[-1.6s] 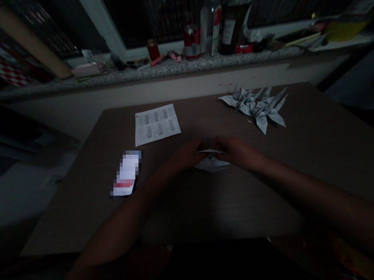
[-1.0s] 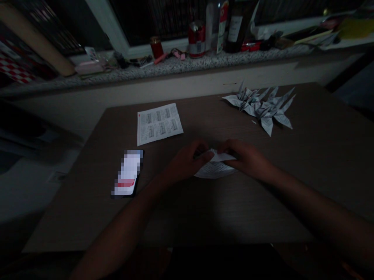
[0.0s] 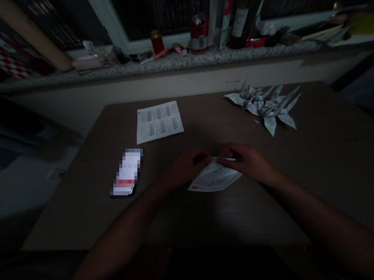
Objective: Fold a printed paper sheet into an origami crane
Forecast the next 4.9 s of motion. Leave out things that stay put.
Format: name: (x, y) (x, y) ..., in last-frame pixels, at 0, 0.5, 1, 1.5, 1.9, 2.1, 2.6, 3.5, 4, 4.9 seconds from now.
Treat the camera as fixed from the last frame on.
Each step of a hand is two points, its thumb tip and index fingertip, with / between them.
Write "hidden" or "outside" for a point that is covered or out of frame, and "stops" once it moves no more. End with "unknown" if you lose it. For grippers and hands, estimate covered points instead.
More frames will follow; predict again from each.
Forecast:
partly folded printed origami paper: (215, 173) (214, 167) (212, 166) (218, 180) (221, 174) (221, 173) (224, 173) (225, 167) (225, 173) (229, 177)
left hand: (212, 159)/(211, 163) (207, 155)/(205, 159) (205, 154)/(202, 158) (214, 166)/(211, 169) (210, 170)/(212, 166) (208, 165)/(208, 164) (208, 162)/(209, 159) (204, 150)/(207, 152) (212, 161)/(212, 159) (210, 164)/(209, 167)
right hand: (219, 161)/(221, 159) (226, 150)/(227, 152) (233, 147)/(228, 159) (217, 168)/(219, 171) (221, 163)/(225, 168) (223, 162)/(226, 167) (219, 163)/(222, 169) (225, 159)/(224, 163) (222, 163)/(224, 169) (221, 165)/(225, 172)

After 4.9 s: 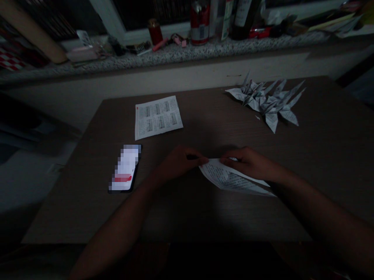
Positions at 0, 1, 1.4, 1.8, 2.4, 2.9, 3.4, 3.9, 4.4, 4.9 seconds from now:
partly folded printed origami paper: (228, 174) (223, 165) (221, 179) (218, 171) (213, 153) (214, 148) (209, 151) (210, 157) stops
left hand: (208, 161)/(207, 164) (199, 151)/(199, 158) (211, 160)/(211, 161) (207, 161)/(209, 160) (201, 153)/(198, 150) (207, 156)/(203, 152) (195, 142)/(190, 129) (198, 149)/(200, 150) (196, 153)/(204, 150) (198, 154)/(205, 151)
right hand: (220, 162)/(223, 169) (225, 153)/(225, 159) (218, 163)/(220, 168) (225, 146)/(223, 153) (222, 146)/(223, 154) (220, 150)/(217, 140) (220, 149)/(210, 141) (214, 147)/(210, 145) (215, 152)/(211, 150) (212, 149)/(213, 147)

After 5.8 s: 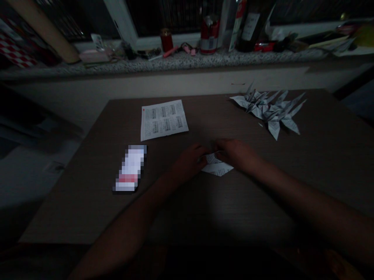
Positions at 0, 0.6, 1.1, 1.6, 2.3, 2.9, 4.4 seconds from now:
left hand: (205, 159)/(211, 155) (204, 159)/(213, 153) (210, 162)/(214, 159) (215, 157)/(212, 154) stops
right hand: (218, 153)/(215, 151) (224, 156)/(218, 153) (225, 159)/(219, 158) (225, 162)/(220, 156) (225, 160)/(221, 161) (224, 161)/(220, 160) (233, 153)/(229, 150)

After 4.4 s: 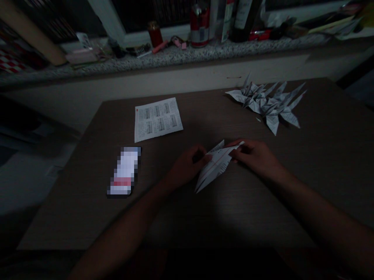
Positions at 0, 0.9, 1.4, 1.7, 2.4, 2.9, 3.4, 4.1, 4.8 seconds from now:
partly folded printed origami paper: (215, 163) (215, 163) (216, 166) (216, 168) (213, 175) (214, 176) (215, 166) (211, 175) (217, 168)
left hand: (212, 155)/(207, 159) (212, 158)/(211, 152) (215, 157)/(215, 153) (215, 158)/(214, 155) (217, 158)/(214, 159) (219, 161)/(217, 160) (213, 156)/(212, 156) (215, 157)/(214, 160) (213, 158)/(210, 160)
right hand: (229, 151)/(226, 148) (228, 144)/(227, 145) (228, 146)/(231, 142) (226, 147)/(227, 142) (220, 152)/(221, 153) (222, 149)/(223, 153) (232, 140)/(231, 144) (221, 151)/(222, 156) (231, 140)/(228, 146)

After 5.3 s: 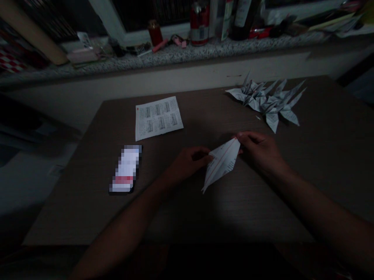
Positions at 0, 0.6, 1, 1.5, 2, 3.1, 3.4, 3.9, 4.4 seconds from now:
partly folded printed origami paper: (222, 161) (225, 158) (223, 158) (226, 153) (214, 154) (216, 157) (218, 155) (218, 157) (220, 160)
left hand: (214, 158)/(213, 158) (216, 159)/(216, 162) (215, 157)/(214, 161) (214, 158)/(214, 159) (199, 151)/(204, 145) (207, 161)/(215, 153) (208, 161)/(215, 153) (210, 165)/(217, 156) (224, 173)/(221, 160)
right hand: (236, 134)/(233, 138) (239, 132)/(236, 136) (239, 131)/(236, 136) (242, 128)/(240, 133) (234, 146)/(237, 151) (218, 166)/(212, 144) unknown

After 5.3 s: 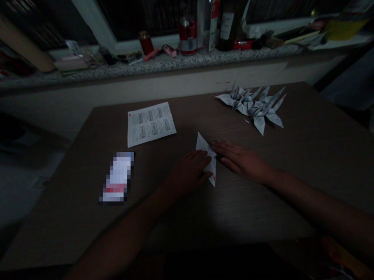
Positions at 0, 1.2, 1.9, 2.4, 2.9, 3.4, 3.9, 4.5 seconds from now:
left hand: (211, 174)/(212, 159) (213, 178)/(212, 155) (216, 183)/(211, 154) (218, 183)/(211, 155) (216, 181)/(211, 154) (216, 181)/(211, 154) (203, 164)/(206, 152) (208, 171)/(205, 152)
right hand: (222, 160)/(210, 147) (213, 155)/(203, 143) (212, 161)/(204, 142) (212, 164)/(203, 142) (209, 153)/(201, 139) (206, 149)/(198, 135) (209, 153)/(205, 138) (209, 158)/(199, 141)

